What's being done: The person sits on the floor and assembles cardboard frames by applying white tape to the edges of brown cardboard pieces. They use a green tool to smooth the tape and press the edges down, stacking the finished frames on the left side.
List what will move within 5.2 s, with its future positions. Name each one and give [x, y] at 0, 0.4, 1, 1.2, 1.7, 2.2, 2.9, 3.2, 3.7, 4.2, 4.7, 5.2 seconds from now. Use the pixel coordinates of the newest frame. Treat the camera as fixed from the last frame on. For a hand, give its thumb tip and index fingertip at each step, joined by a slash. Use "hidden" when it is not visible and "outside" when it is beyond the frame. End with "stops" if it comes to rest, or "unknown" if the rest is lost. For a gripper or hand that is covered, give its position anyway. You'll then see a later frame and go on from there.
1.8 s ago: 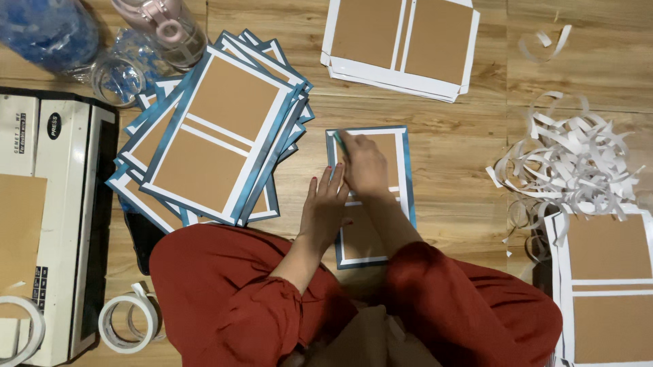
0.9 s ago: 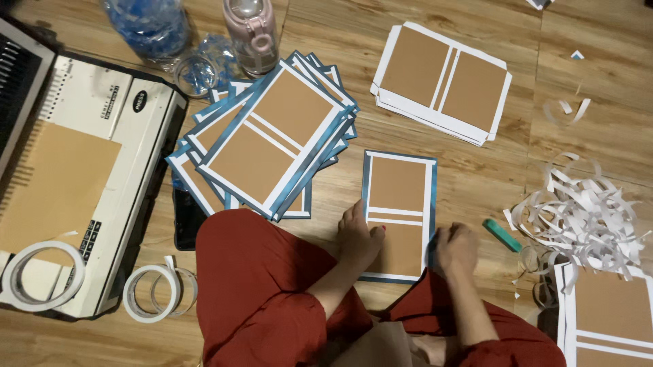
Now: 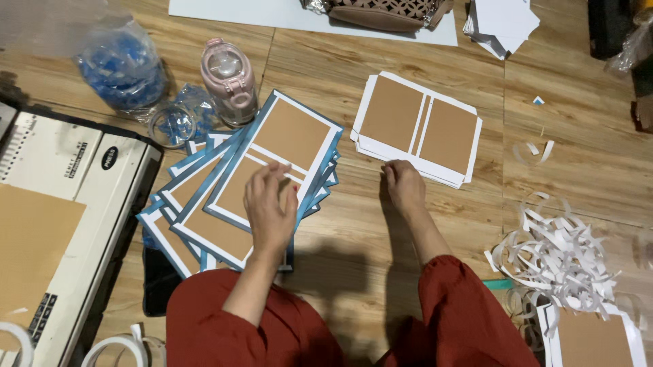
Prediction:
cardboard cover with white flaps: [420, 124] [415, 122] [412, 181] [396, 226] [396, 232] [396, 232] [396, 232] [396, 232] [392, 230] [388, 230] stops
left hand: [292, 188]/[288, 168] [318, 183]/[318, 165] [333, 202]/[342, 187] [344, 244]/[353, 221] [339, 254]/[351, 226] [337, 255]/[350, 226] [338, 251]/[352, 221] [340, 251]/[351, 224] [354, 275]/[367, 253] [374, 284]/[369, 252] [370, 269]/[371, 253] [367, 263]/[369, 252]
right hand: [388, 168]/[387, 166] [373, 151]/[378, 137] [386, 226]/[388, 224] [359, 280]/[360, 275] [341, 277]/[342, 275] [341, 275]/[341, 273] [586, 326]/[580, 310] [429, 257]/[428, 254] [439, 267]/[454, 277] [445, 270]/[459, 272] [450, 282]/[459, 270] [390, 281]/[389, 261]

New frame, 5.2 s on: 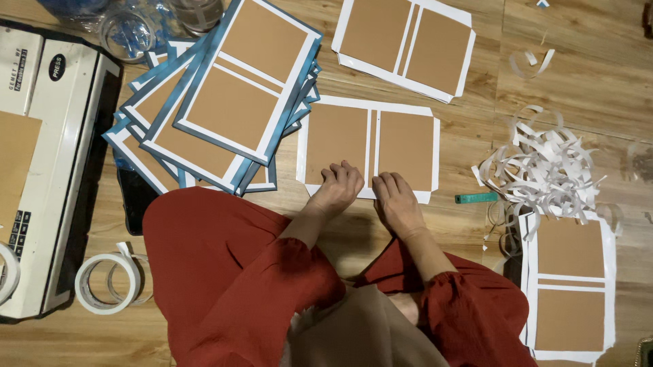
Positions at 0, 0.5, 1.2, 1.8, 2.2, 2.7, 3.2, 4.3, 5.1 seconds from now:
cardboard cover with white flaps: [371, 149] [374, 139] [373, 140] [373, 140] [385, 147] [381, 145] [381, 145] [383, 145] [383, 196]
green smoothing tool: [476, 198] [476, 198] [476, 198] [476, 198] [432, 181] [429, 174] [332, 195] [353, 184] [501, 200]
left hand: [350, 179]/[352, 168] [358, 169]/[356, 163] [364, 222]/[363, 185] [332, 187]/[330, 157] [326, 177]/[347, 160] [327, 177]/[341, 159] [320, 174]/[341, 160] [320, 170]/[342, 161] [332, 206]/[346, 182]
right hand: [375, 198]/[374, 178] [380, 177]/[382, 166] [355, 197]/[358, 167] [435, 203]/[437, 178] [429, 189]/[436, 177] [424, 182]/[432, 181] [328, 205]/[335, 188] [353, 189]/[360, 189] [381, 175]/[402, 159]

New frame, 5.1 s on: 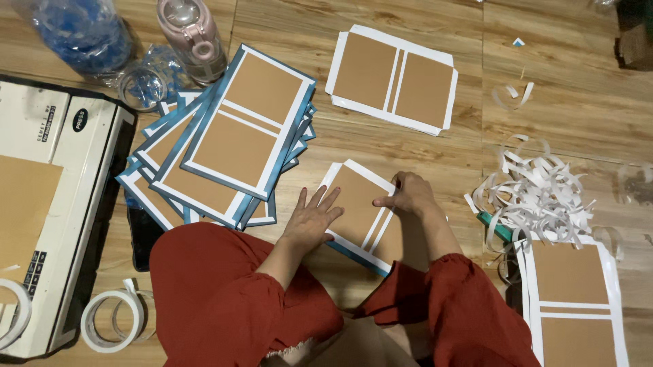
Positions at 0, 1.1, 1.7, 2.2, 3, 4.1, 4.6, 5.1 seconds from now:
cardboard cover with white flaps: [377, 226] [364, 181] [364, 181] [364, 181] [364, 181] [369, 194] [370, 185] [371, 180]
left hand: [329, 237]/[341, 213] [321, 205]/[341, 195] [320, 205]/[341, 193] [323, 204]/[341, 196] [318, 201]/[343, 195] [353, 231]/[353, 199] [355, 210]/[353, 195] [372, 263]/[372, 216]
right hand: [375, 206]/[394, 190] [326, 230]/[327, 233] [324, 231]/[327, 230] [324, 232]/[330, 229] [560, 193]/[557, 194] [381, 237]/[400, 203] [379, 222]/[385, 206] [384, 207]/[384, 196]

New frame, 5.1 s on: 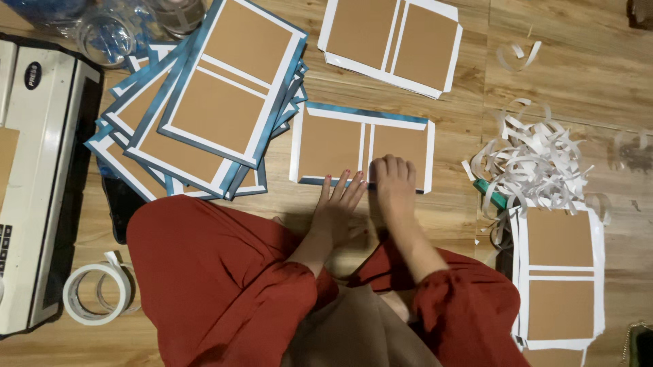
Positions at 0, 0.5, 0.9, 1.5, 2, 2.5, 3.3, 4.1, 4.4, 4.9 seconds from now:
cardboard cover with white flaps: [365, 148] [365, 148] [365, 148] [379, 147] [374, 144] [374, 146] [352, 149] [354, 158] [365, 126] [363, 125]
green smoothing tool: [491, 194] [491, 194] [491, 194] [503, 161] [439, 170] [309, 209] [417, 165] [413, 184] [431, 154] [323, 190]
left hand: [363, 231]/[365, 183] [354, 210]/[337, 158] [332, 183]/[327, 150] [328, 178]/[344, 155] [331, 179]/[342, 153] [324, 172]/[340, 155] [345, 166]/[332, 138] [353, 167]/[343, 148] [325, 151]/[336, 129] [324, 174]/[335, 151]
right hand: [378, 174]/[378, 163] [367, 200]/[390, 168] [428, 179]/[440, 156] [506, 160]/[517, 161] [435, 174]/[445, 173] [311, 217]/[317, 212] [399, 164]/[419, 171] [389, 186]/[395, 184] [417, 153]/[426, 150] [337, 190]/[335, 190]

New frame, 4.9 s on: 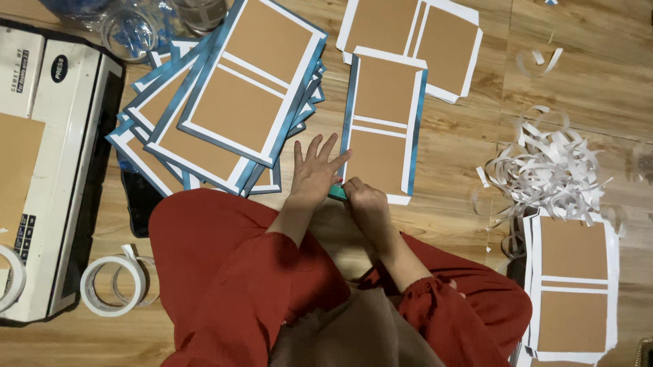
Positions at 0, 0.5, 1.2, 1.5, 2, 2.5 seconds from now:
green smoothing tool: [338, 193] [336, 197] [420, 189] [426, 193] [443, 190] [450, 201]
left hand: [339, 177]/[350, 154] [337, 180]/[350, 155] [339, 182]/[347, 160] [362, 223]/[361, 168] [359, 195]/[357, 181] [361, 182]/[360, 173]
right hand: [350, 193]/[349, 193] [344, 205]/[345, 195] [405, 190]/[414, 199] [405, 192]/[414, 203] [429, 191]/[452, 182] [383, 193]/[399, 181]

